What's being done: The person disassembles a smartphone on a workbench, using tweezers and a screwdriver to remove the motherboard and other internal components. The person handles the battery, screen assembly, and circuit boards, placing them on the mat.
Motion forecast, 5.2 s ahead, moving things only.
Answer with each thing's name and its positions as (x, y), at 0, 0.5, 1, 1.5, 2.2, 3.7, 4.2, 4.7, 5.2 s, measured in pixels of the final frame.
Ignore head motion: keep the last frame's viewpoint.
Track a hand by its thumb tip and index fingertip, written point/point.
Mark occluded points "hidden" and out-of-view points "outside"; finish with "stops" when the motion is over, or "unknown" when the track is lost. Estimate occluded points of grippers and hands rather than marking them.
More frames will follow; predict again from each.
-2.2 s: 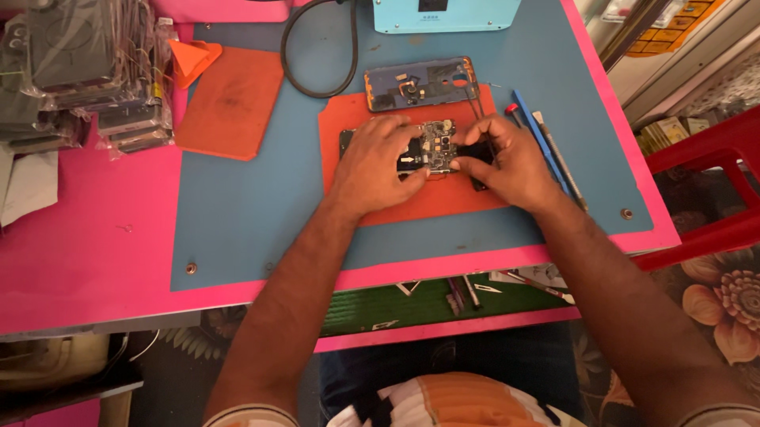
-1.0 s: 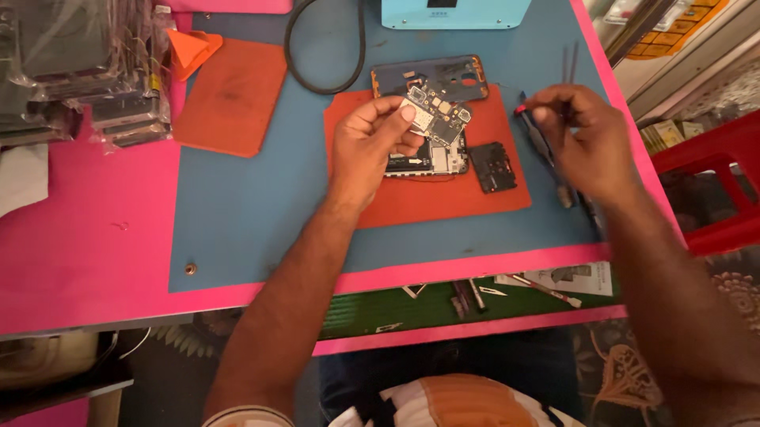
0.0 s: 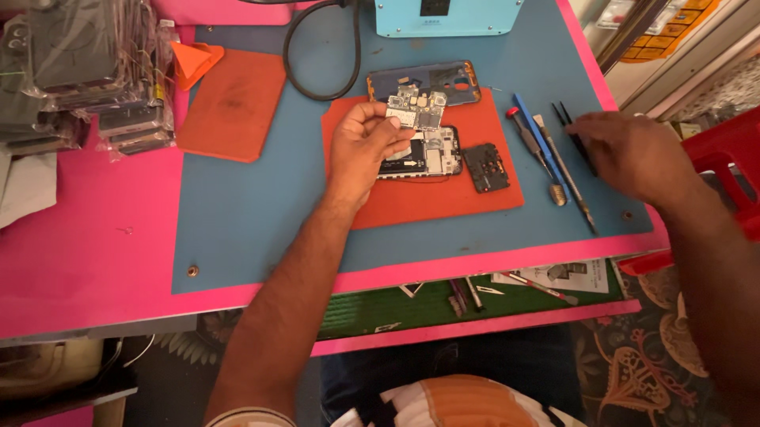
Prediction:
phone motherboard: (417, 109) (426, 113) (428, 130) (429, 131) (429, 132) (426, 136) stops
left hand: (393, 119)/(395, 112) (399, 124)/(397, 115) (408, 136)/(411, 111) (409, 139)/(419, 115) (410, 139)/(416, 117) (415, 148)/(424, 119) stops
right hand: (589, 136)/(574, 127) (487, 112)/(485, 89) (454, 133)/(453, 112) (456, 131)/(455, 109) (456, 130)/(455, 109) (449, 132)/(453, 125) stops

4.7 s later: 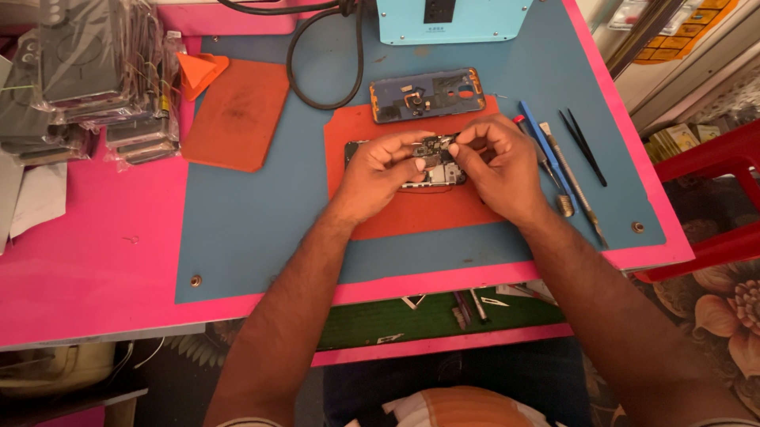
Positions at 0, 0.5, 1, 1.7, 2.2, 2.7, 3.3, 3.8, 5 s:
phone motherboard: (432, 149) (431, 149) (430, 146) (406, 114) (426, 122) (422, 132) (422, 131) (419, 130) (416, 132)
small camera module: hidden hidden (456, 130) (442, 99) stops
left hand: (422, 161)/(432, 134) (421, 162)/(431, 134) (419, 154)/(427, 129) (384, 119)/(391, 105) (400, 128)/(407, 108) (411, 136)/(419, 113) (410, 139)/(420, 113) (409, 138)/(415, 111) (413, 139)/(421, 116)
right hand: (456, 147)/(461, 142) (455, 146)/(461, 137) (459, 145)/(464, 141) (448, 98)/(451, 93) (466, 107)/(464, 94) (445, 138)/(448, 124) (445, 134)/(449, 123) (436, 140)/(440, 128) (429, 134)/(437, 130)

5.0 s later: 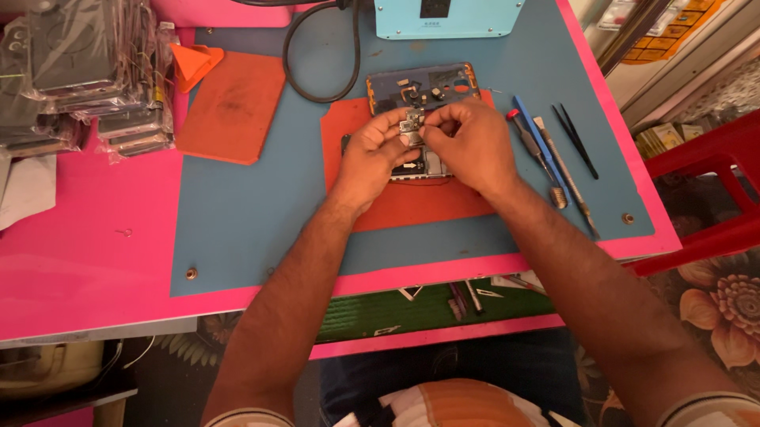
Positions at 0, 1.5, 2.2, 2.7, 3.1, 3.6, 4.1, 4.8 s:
phone motherboard: (412, 128) (411, 126) (404, 113) (405, 110) (414, 104) (424, 112) (422, 113) (418, 113)
left hand: (408, 135)/(416, 112) (408, 135)/(414, 109) (385, 123)/(392, 99) (384, 120)/(388, 95) (391, 111)/(399, 89) (399, 115)/(401, 103) (396, 118)/(399, 106) (392, 116)/(395, 102)
right hand: (425, 130)/(433, 125) (422, 129)/(427, 113) (449, 79)/(453, 71) (436, 84)/(431, 71) (443, 90)/(434, 88) (449, 110)/(445, 93) (450, 108)/(442, 92) (447, 117)/(443, 92)

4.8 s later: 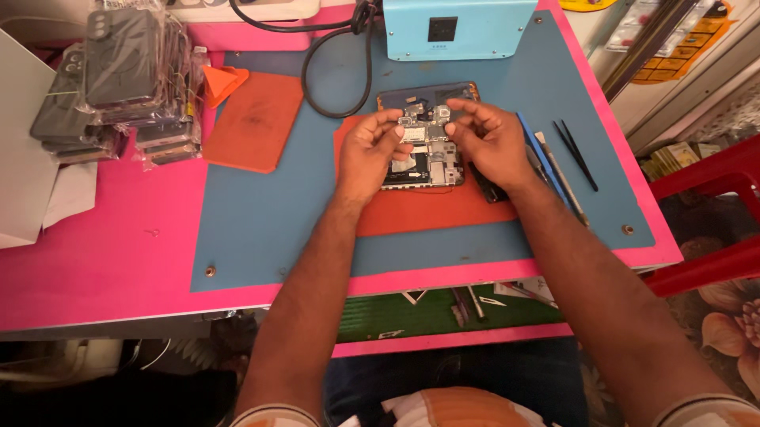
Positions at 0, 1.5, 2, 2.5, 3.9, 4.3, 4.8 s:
phone motherboard: (424, 125) (420, 127) (448, 104) (433, 111) hidden (443, 109) (443, 109)
opened phone body with battery: (410, 167) (410, 167) (410, 167) (410, 167) (418, 145) (399, 127) (414, 139)
left hand: (400, 128)/(402, 115) (396, 128)/(394, 112) (398, 139)/(391, 131) (407, 199)/(402, 133) (391, 117)/(426, 129) (371, 109)/(405, 110) (401, 122)/(418, 121)
right hand: (451, 129)/(448, 105) (449, 130)/(445, 110) (466, 107)/(470, 96) (456, 105)/(463, 96) (472, 100)/(468, 89) (448, 137)/(453, 114) (429, 157)/(437, 108)

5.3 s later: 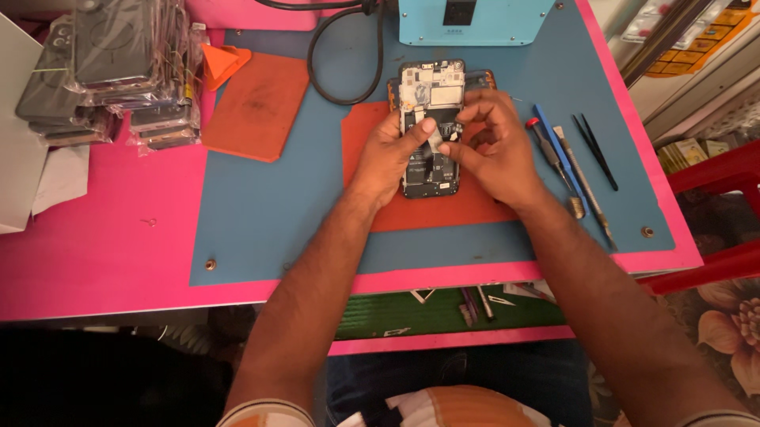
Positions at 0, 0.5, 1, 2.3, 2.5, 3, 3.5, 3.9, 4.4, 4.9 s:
opened phone body with battery: (431, 128) (425, 121) (440, 121) (434, 117) (421, 106) (417, 101) (423, 100) (422, 102) (420, 101) (425, 134)
left hand: (428, 120)/(437, 111) (398, 99)/(426, 100) (421, 126)/(434, 106) (433, 126)/(435, 102) (422, 116)/(422, 95) (414, 107)/(416, 88) (420, 111)/(424, 88) (417, 110)/(419, 87) (415, 109)/(417, 88) (353, 76)/(347, 56)
right hand: (445, 150)/(462, 122) (429, 173)/(451, 108) (431, 146)/(471, 80) (457, 192)/(461, 174) (444, 208)/(449, 195) (446, 213)/(452, 197) (467, 153)/(461, 146) (470, 154)/(466, 124) (462, 159)/(458, 123) (477, 137)/(462, 124)

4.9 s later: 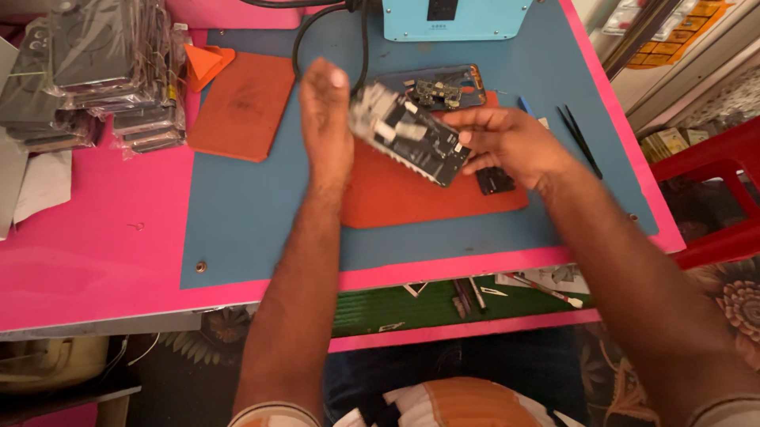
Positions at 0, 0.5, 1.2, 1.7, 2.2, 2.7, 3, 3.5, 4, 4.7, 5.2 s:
opened phone body with battery: (410, 134) (405, 168) (410, 166) (410, 166) (410, 166) (410, 166) (410, 166) (410, 166) (400, 174) (412, 157) (419, 91)
blue-handled brush: (524, 106) (524, 106) (524, 106) (524, 106) (524, 106) (524, 106) (524, 106) (547, 148) (562, 113) (494, 134) (509, 133)
left hand: (336, 78)/(330, 58) (432, 198)/(417, 148) (427, 200)/(423, 147) (427, 196)/(424, 145) (429, 195)/(425, 149) (429, 195)/(425, 149) (429, 195)/(426, 148) (382, 108)/(378, 93) (366, 199)/(350, 151) (367, 183)/(371, 121) (355, 75)/(381, 61)
right hand: (462, 136)/(447, 124) (439, 140)/(438, 133) (565, 76)/(567, 61) (585, 135)/(588, 127) (568, 151)/(574, 142) (566, 151)/(571, 145) (560, 148)/(565, 140) (541, 129)/(542, 116) (574, 87)/(563, 83) (464, 132)/(465, 117) (461, 122)/(477, 101)

